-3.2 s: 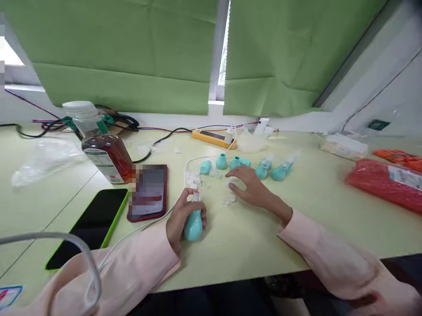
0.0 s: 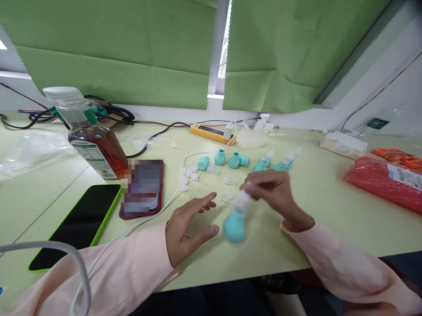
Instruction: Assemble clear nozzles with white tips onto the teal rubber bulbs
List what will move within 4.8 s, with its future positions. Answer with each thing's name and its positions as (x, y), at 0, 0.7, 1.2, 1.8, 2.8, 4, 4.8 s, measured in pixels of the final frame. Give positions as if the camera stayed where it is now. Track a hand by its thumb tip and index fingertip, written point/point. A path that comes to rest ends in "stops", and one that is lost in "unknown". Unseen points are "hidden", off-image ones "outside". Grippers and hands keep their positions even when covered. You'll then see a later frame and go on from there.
teal rubber bulb with clear nozzle: (235, 226) (272, 177) stops
white cone tip: (246, 193) (283, 162) (287, 163) stops
clear plastic nozzle: (228, 197) (228, 197) (228, 197) (225, 197) (219, 207) (218, 212) (219, 213)
left hand: (218, 225)/(218, 195) (211, 219)/(219, 217) (206, 211)/(213, 204) (197, 197)/(206, 190) (210, 206)/(208, 200) (209, 218)/(218, 219) (210, 221)/(222, 221)
right hand: (244, 188)/(246, 195) (283, 158)/(286, 163) (239, 179)/(237, 167) (228, 201)/(220, 196) (220, 206)/(228, 209) (218, 215)/(213, 206) (218, 219)/(213, 209)

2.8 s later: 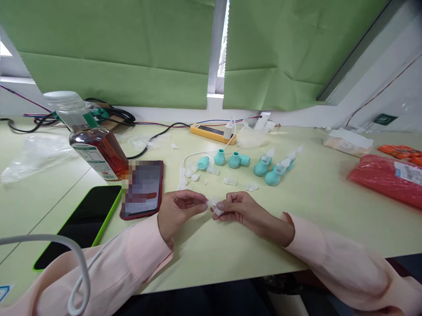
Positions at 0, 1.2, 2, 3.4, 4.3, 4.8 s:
clear plastic nozzle: (217, 208) (216, 213) (217, 214) (219, 215) (220, 224) (212, 219)
left hand: (208, 207)/(206, 201) (207, 219)/(216, 220) (208, 222)/(219, 222) (207, 219)/(215, 216) (212, 225)/(219, 216) (210, 223)/(213, 218)
right hand: (219, 206)/(227, 210) (216, 216)/(212, 206) (216, 219)/(212, 209) (218, 213)/(216, 210) (217, 211)/(218, 229) (217, 220)/(210, 219)

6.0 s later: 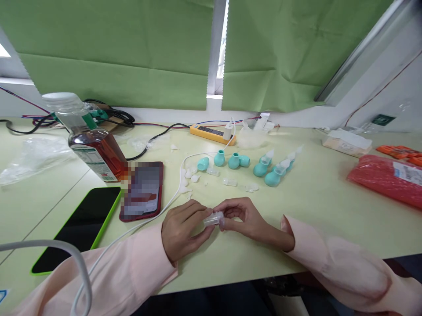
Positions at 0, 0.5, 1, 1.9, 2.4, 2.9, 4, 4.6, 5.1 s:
clear plastic nozzle: (214, 219) (219, 203) (218, 206) (210, 217) stops
clear plastic nozzle: (230, 183) (230, 183) (230, 183) (230, 182) (230, 182) (225, 191) (215, 211) stops
left hand: (212, 223)/(218, 214) (194, 196)/(199, 186) (185, 193)/(189, 185) (189, 207)/(189, 206) (191, 205)/(196, 205) (205, 209)/(204, 206) (207, 212)/(215, 208) (212, 222)/(217, 210) (212, 220)/(214, 205)
right hand: (219, 224)/(212, 214) (223, 210)/(220, 202) (223, 211)/(221, 205) (225, 202)/(223, 191) (233, 187)/(231, 181) (226, 190)/(217, 181) (219, 210)/(210, 209) (219, 210)/(217, 209) (219, 211)/(216, 206)

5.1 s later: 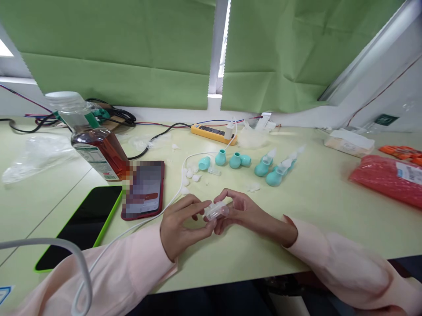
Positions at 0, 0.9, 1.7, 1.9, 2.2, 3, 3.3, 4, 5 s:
clear plastic nozzle: (216, 211) (208, 207) (206, 205) (207, 205) (208, 201) (209, 201) (208, 202) (208, 207) (212, 213)
teal rubber bulb: (235, 161) (234, 166) (226, 197) (227, 193) (229, 190) (228, 197) (228, 199) (227, 201) (230, 208)
left hand: (213, 220)/(215, 204) (212, 213)/(213, 200) (212, 212)/(206, 200) (213, 214)/(205, 199) (213, 209)/(209, 195) (209, 207)/(213, 195) (209, 208)/(213, 197) (208, 212)/(213, 201) (208, 219)/(219, 209)
right hand: (221, 211)/(218, 205) (234, 174)/(231, 163) (225, 205)/(229, 185) (225, 195)/(230, 183) (224, 194)/(227, 180) (231, 210)/(226, 182) (230, 212)/(225, 186) (226, 217)/(219, 191) (226, 202)/(228, 214)

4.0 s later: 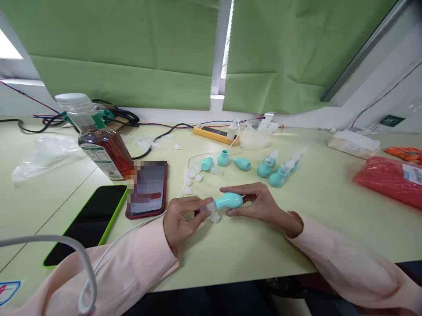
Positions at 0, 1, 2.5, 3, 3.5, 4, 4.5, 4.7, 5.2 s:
clear plastic nozzle: (211, 206) (215, 213) (211, 206) (214, 208) (214, 213) (214, 215) (203, 198) (204, 196) (235, 178)
teal rubber bulb: (230, 201) (233, 208) (232, 206) (235, 210) (235, 216) (236, 216) (226, 208) (223, 199) (228, 187)
left hand: (211, 212)/(216, 201) (211, 218)/(222, 209) (210, 214)/(216, 207) (211, 207)/(211, 202) (215, 220)/(215, 209) (215, 223)/(218, 209) (205, 204)/(206, 190) (206, 202)/(206, 187) (209, 216)/(217, 203)
right hand: (229, 217)/(222, 191) (229, 202)/(231, 214) (227, 209)/(223, 202) (229, 218)/(227, 206) (224, 222)/(221, 210) (220, 228)/(220, 214) (222, 230)/(217, 198) (225, 215)/(220, 190) (229, 192)/(230, 184)

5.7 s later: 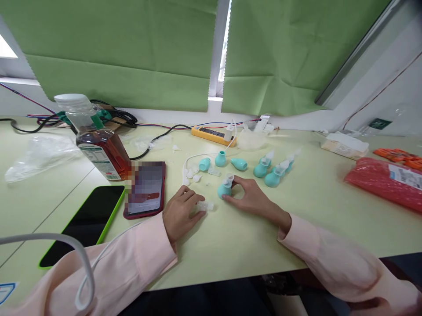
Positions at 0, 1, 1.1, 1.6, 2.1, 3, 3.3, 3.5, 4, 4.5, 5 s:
clear plastic nozzle: (206, 206) (203, 200) (203, 201) (177, 209) stops
clear plastic nozzle: (229, 181) (227, 181) (227, 181) (227, 181) (227, 181) (227, 181) (224, 191) (222, 199) (219, 204) (220, 212) (220, 207)
teal rubber bulb: (224, 190) (224, 191) (224, 191) (224, 191) (224, 191) (224, 191) (219, 196) (215, 202) (207, 210) (209, 217) (208, 213)
white cone tip: hidden hidden hidden hidden hidden (232, 174) (233, 186) (231, 194) (228, 202) (228, 211) (229, 205)
left hand: (203, 209)/(205, 202) (199, 204)/(203, 196) (199, 206)/(203, 196) (205, 191)/(206, 182) (209, 191)/(209, 171) (229, 209)/(239, 189) (229, 209)/(235, 202) (225, 209)/(222, 213) (226, 208)/(220, 208) (227, 216)/(224, 218) (229, 212)/(221, 221)
right hand: (225, 196)/(227, 190) (247, 187)/(243, 184) (242, 187)/(237, 180) (234, 192)/(229, 178) (241, 179)/(235, 168) (240, 171)/(240, 170) (238, 183)/(239, 182) (237, 192)/(237, 189) (235, 204)/(227, 197) (237, 212)/(229, 210) (237, 208)/(230, 204)

